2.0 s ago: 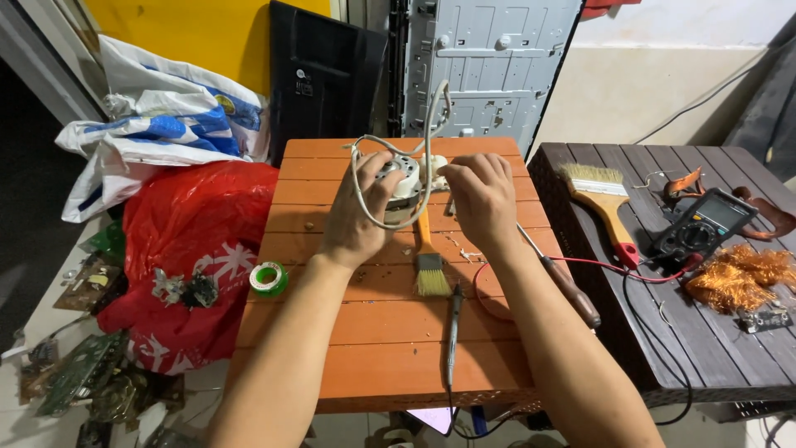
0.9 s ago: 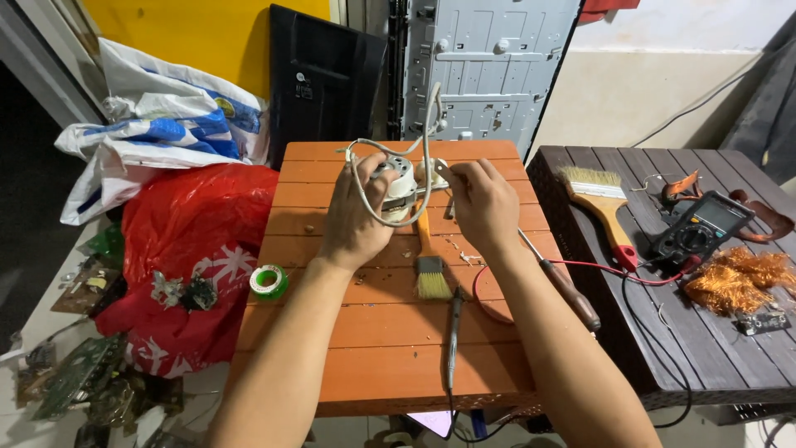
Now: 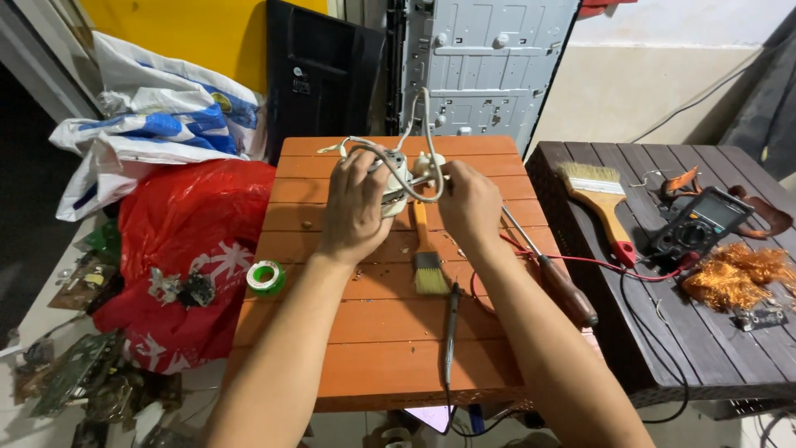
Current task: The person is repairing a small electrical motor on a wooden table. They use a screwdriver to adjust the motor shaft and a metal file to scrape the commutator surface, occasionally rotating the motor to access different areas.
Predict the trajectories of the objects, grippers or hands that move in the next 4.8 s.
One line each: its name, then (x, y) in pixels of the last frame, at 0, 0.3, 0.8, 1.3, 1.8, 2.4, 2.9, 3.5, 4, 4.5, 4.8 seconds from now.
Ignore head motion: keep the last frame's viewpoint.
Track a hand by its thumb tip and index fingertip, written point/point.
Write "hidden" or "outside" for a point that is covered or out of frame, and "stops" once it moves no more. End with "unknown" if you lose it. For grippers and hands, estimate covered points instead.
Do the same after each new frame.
small white electric motor with cord: (384, 184) (388, 187) (376, 183) (383, 187) (385, 187) (390, 191) (396, 193) (392, 193) (398, 198) (402, 202) (411, 206)
flat metal scraping blade: hidden hidden (444, 162) (441, 163) (438, 164) (442, 163) (445, 162) hidden hidden (461, 152) (459, 154)
left hand: (395, 189)/(396, 160) (401, 189)/(405, 163) (395, 188)/(380, 158) (407, 203)/(371, 163) (408, 203)/(371, 166) (414, 203)/(373, 173) (417, 206)/(383, 166) (419, 199)/(376, 174) (421, 200)/(382, 181) (430, 190)/(398, 189) (423, 184)/(413, 199)
right hand: (441, 180)/(444, 172) (434, 180)/(439, 179) (451, 171)/(453, 162) (433, 185)/(431, 178) (443, 171)/(443, 168) (429, 182)/(432, 179) (447, 171)/(451, 166) (433, 182)/(434, 179) (440, 173)/(441, 172) (465, 156)/(465, 158) (446, 169)/(447, 167)

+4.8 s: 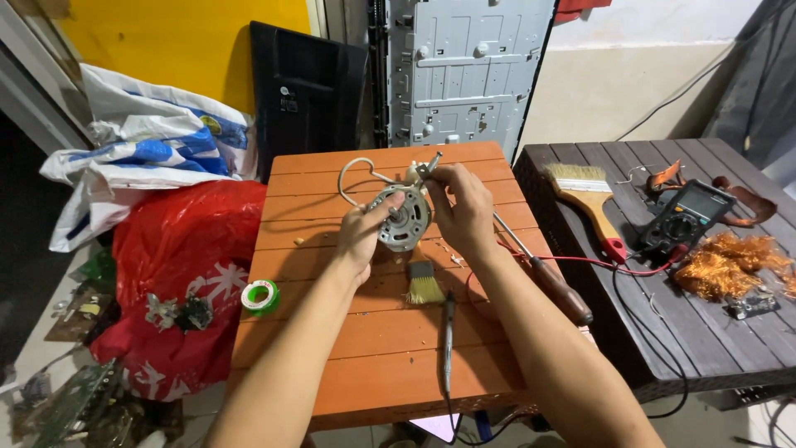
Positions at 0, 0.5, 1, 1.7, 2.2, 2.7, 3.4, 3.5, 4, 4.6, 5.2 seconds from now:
small white electric motor with cord: (398, 217) (399, 217) (402, 221) (394, 217) (376, 202) (366, 198) (351, 187) (337, 178) (328, 184) stops
flat metal scraping blade: (440, 163) (438, 166) (442, 163) (448, 159) (442, 191) (437, 216) (434, 219) hidden hidden hidden hidden
left hand: (408, 195)/(400, 210) (392, 184)/(399, 207) (393, 195)/(396, 212) (376, 188)/(388, 202) (404, 214)/(364, 175) (388, 204)/(374, 172) (372, 197)/(337, 164) (369, 190)/(312, 160) (363, 181)/(303, 174) (363, 178)/(306, 174) (355, 178)/(299, 175)
right hand: (428, 178)/(429, 177) (438, 170)/(441, 167) (423, 183)/(425, 181) (456, 160)/(452, 161) (421, 190)/(424, 183) (439, 185)/(443, 196) (430, 182)/(430, 191) (410, 203)/(412, 204) (388, 210)/(404, 227) (382, 213)/(404, 228) (376, 212)/(393, 215)

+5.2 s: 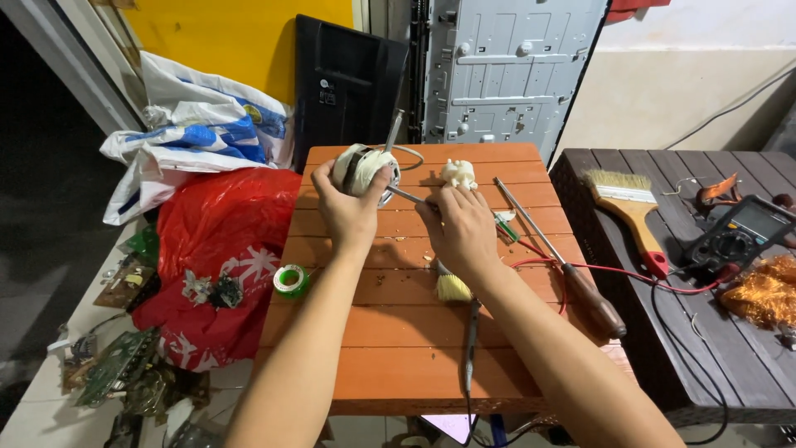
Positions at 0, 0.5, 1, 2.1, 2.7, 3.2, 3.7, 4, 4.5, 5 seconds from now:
small white electric motor with cord: (366, 174) (370, 174) (371, 175) (374, 176) (370, 176) (393, 191) (384, 195) (390, 193) stops
small green-handled screwdriver: (505, 228) (505, 228) (505, 228) (505, 228) (505, 228) (505, 228) (505, 228) (505, 228) (529, 183) (501, 209)
left hand: (394, 166)/(339, 160) (396, 170)/(341, 163) (399, 170)/(347, 163) (403, 169)/(350, 161) (399, 170)/(348, 162) (421, 206)/(376, 173) (405, 208)/(373, 174) (414, 208)/(380, 174) stops
right hand: (413, 202)/(430, 206) (413, 202)/(430, 212) (414, 200)/(434, 213) (414, 201)/(431, 204) (418, 209)/(432, 209) (399, 324)/(417, 339) outside (522, 227)/(527, 223) (522, 192)/(539, 176) (473, 229)/(481, 231)

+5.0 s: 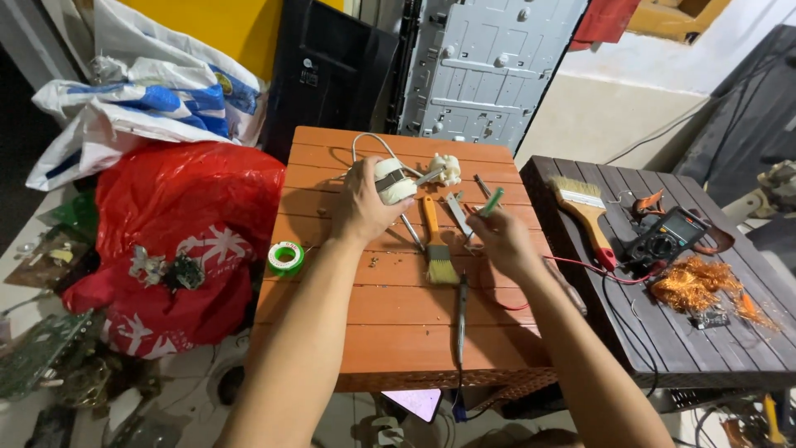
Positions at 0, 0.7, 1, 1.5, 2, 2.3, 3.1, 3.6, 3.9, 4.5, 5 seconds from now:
small white electric motor with cord: (393, 182) (392, 182) (375, 180) (374, 174) (386, 182) (391, 195) (380, 174) (378, 174) (385, 169) (387, 173) (380, 170)
small green-handled screwdriver: (491, 204) (443, 162) (544, 163) (409, 188) (414, 176) (418, 172) (428, 159) (676, 190) (554, 175) (417, 157) (478, 101)
left hand: (411, 203)/(384, 161) (413, 203)/(381, 167) (403, 172)/(364, 166) (389, 152)/(363, 166) (385, 163)/(389, 173) (377, 184)/(376, 188) (382, 153)/(374, 169) (387, 153)/(364, 170) (389, 146)/(369, 167) (391, 147)/(377, 170) (382, 146)/(374, 170)
right hand: (465, 220)/(469, 224) (445, 202)/(456, 181) (513, 170)/(497, 167) (412, 228)/(401, 221) (438, 190)/(438, 182) (422, 203)/(410, 193) (442, 197)/(432, 188) (614, 222)/(596, 194) (569, 180)/(536, 161) (433, 193)/(431, 194) (486, 177)/(469, 167)

